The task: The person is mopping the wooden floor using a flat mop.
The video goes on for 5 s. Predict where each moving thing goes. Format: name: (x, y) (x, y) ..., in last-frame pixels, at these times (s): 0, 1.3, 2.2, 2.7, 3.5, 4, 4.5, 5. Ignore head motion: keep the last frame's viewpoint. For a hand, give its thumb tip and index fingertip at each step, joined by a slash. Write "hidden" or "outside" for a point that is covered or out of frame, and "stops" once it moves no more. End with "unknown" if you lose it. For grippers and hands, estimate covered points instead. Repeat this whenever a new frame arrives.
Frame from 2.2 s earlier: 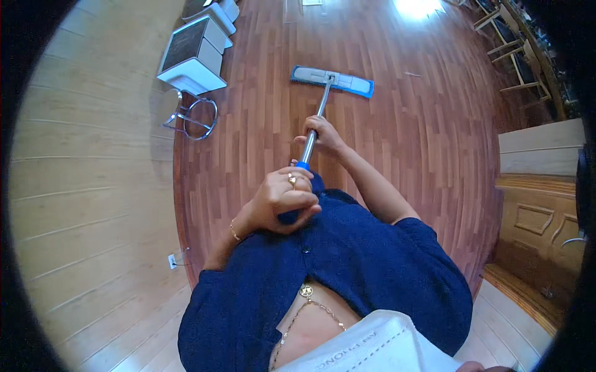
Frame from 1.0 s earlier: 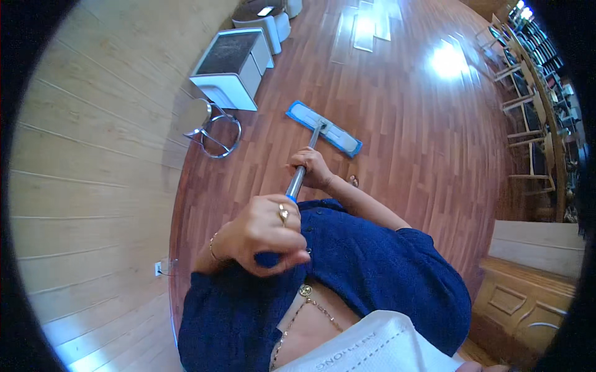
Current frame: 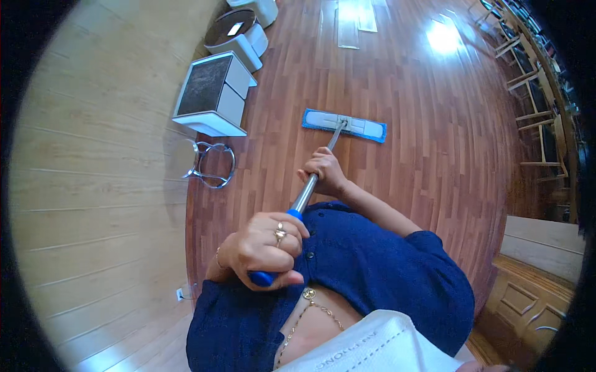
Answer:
blue flat mop with metal handle: (333, 141) (355, 43) (347, 6) outside outside outside outside outside
left hand: (303, 279)/(278, 266) (348, 81)/(333, 74) (344, 12)/(330, 11) outside outside outside outside outside
right hand: (300, 173)/(314, 176) (332, 76)/(340, 79) (333, 37)/(341, 37) (325, 17)/(334, 18) (329, 3)/(335, 4) (320, 2)/(326, 3) (334, 3)/(339, 2) outside

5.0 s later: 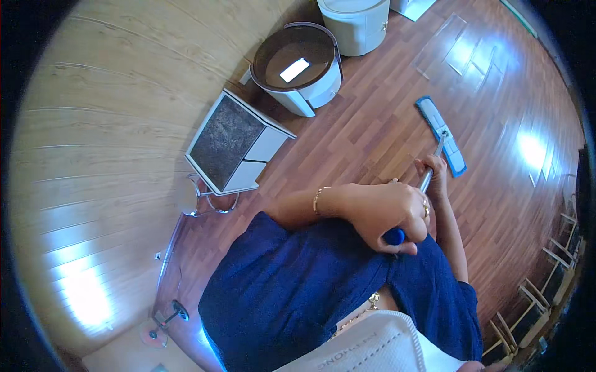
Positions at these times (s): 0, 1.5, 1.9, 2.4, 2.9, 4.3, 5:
blue flat mop with metal handle: (438, 152) (484, 106) (490, 91) (498, 63) (504, 52) (536, 80) (528, 51)
left hand: (410, 256)/(397, 235) (473, 161)/(453, 133) (479, 97)/(460, 74) (491, 40)/(478, 31) (516, 67)/(505, 52) (527, 114)/(528, 113) (529, 88)/(524, 83)
right hand: (416, 163)/(425, 171) (432, 121)/(436, 120) (433, 101)/(436, 98) (457, 74)/(462, 76) (480, 67)/(485, 73) (562, 109)/(563, 114) unknown

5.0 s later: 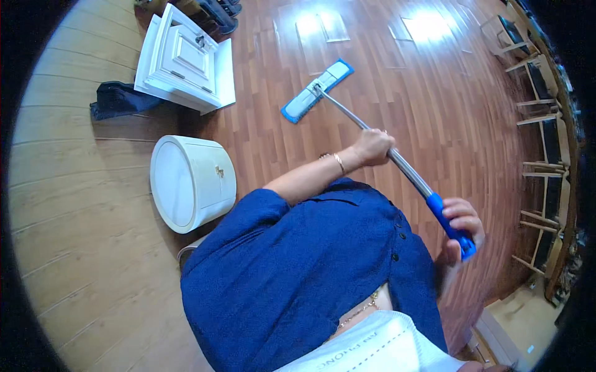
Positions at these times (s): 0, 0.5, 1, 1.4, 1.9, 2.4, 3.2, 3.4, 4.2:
blue flat mop with metal handle: (359, 123) (317, 78) (351, 80) (349, 74) (335, 18) outside outside outside outside
left hand: (394, 152)/(383, 150) (345, 107)/(335, 105) (384, 131)/(378, 125) (380, 121)/(378, 115) (361, 53)/(352, 53) (369, 35)/(359, 35) (330, 8)/(323, 10) outside/(317, 2) (357, 5)/(357, 3)
right hand: (448, 244)/(451, 225) (354, 150)/(361, 149) (441, 254)/(450, 201) (448, 203)/(445, 187) (398, 42)/(397, 44) (416, 11)/(420, 11) outside outside outside

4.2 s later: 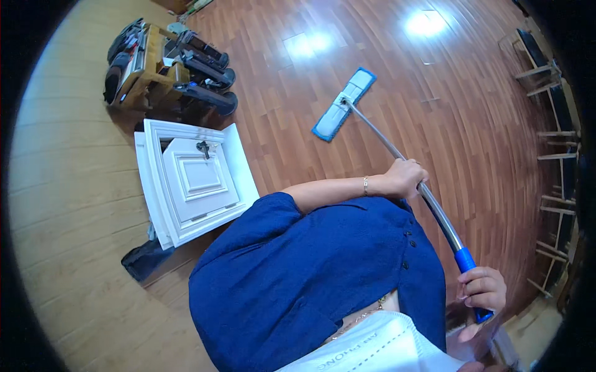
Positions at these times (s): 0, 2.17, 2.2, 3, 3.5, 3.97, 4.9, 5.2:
blue flat mop with metal handle: (393, 151) outside outside outside (264, 12) outside outside outside
left hand: (416, 189)/(416, 183) (399, 36)/(392, 34) (400, 35)/(393, 34) (320, 15)/(316, 19) (296, 26)/(292, 31) (325, 16)/(321, 21) outside outside
right hand: (455, 341)/(469, 301) outside outside outside outside outside outside outside

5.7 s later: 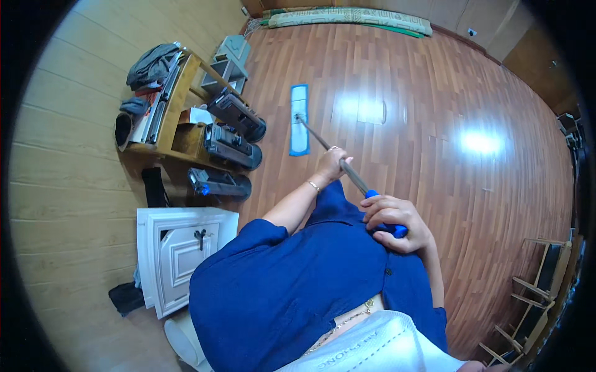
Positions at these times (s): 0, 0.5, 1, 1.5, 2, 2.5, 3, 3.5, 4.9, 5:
blue flat mop with metal handle: (325, 145) (308, 111) (377, 134) (399, 154) (355, 98) (325, 57) (322, 29) outside (298, 4) (296, 0)
left hand: (352, 159)/(344, 163) (337, 132)/(330, 132) (398, 173)/(395, 171) (419, 197)/(418, 195) (382, 135)/(383, 136) (350, 83)/(352, 80) (344, 62)/(342, 54) outside outside outside
right hand: (377, 236)/(374, 227) (353, 168)/(350, 167) (441, 237)/(438, 226) (471, 292)/(470, 263) (419, 162)/(416, 155) (340, 75)/(342, 73) (312, 41)/(319, 31) (318, 30)/(327, 29) (306, 26)/(305, 27) (302, 25)/(302, 25)

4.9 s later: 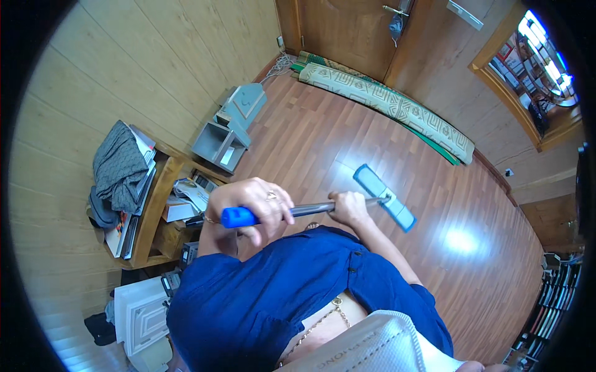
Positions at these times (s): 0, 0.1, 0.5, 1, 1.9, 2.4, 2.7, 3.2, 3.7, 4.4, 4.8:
blue flat mop with metal handle: (335, 206) (335, 206) (404, 170) (448, 172) (491, 162) (503, 157) (503, 155) (506, 206) (495, 248) (480, 291) (468, 313)
left hand: (255, 251)/(268, 234) (233, 238)/(259, 218) (351, 186)/(336, 170) (430, 184)/(423, 174) (489, 142)/(481, 135) (496, 86)/(493, 91) (508, 64)/(507, 69) (527, 123)/(524, 129) (531, 181)/(527, 183) (527, 229)/(525, 231) (518, 253)/(517, 259)
right hand: (332, 207)/(332, 200) (328, 207)/(328, 200) (369, 173)/(370, 173) (426, 176)/(427, 179) (461, 161)/(462, 170) (469, 144)/(470, 146) (474, 137)/(476, 138) (480, 191)/(482, 194) (474, 237)/(478, 240) (464, 272)/(463, 276) (458, 293)/(449, 296)

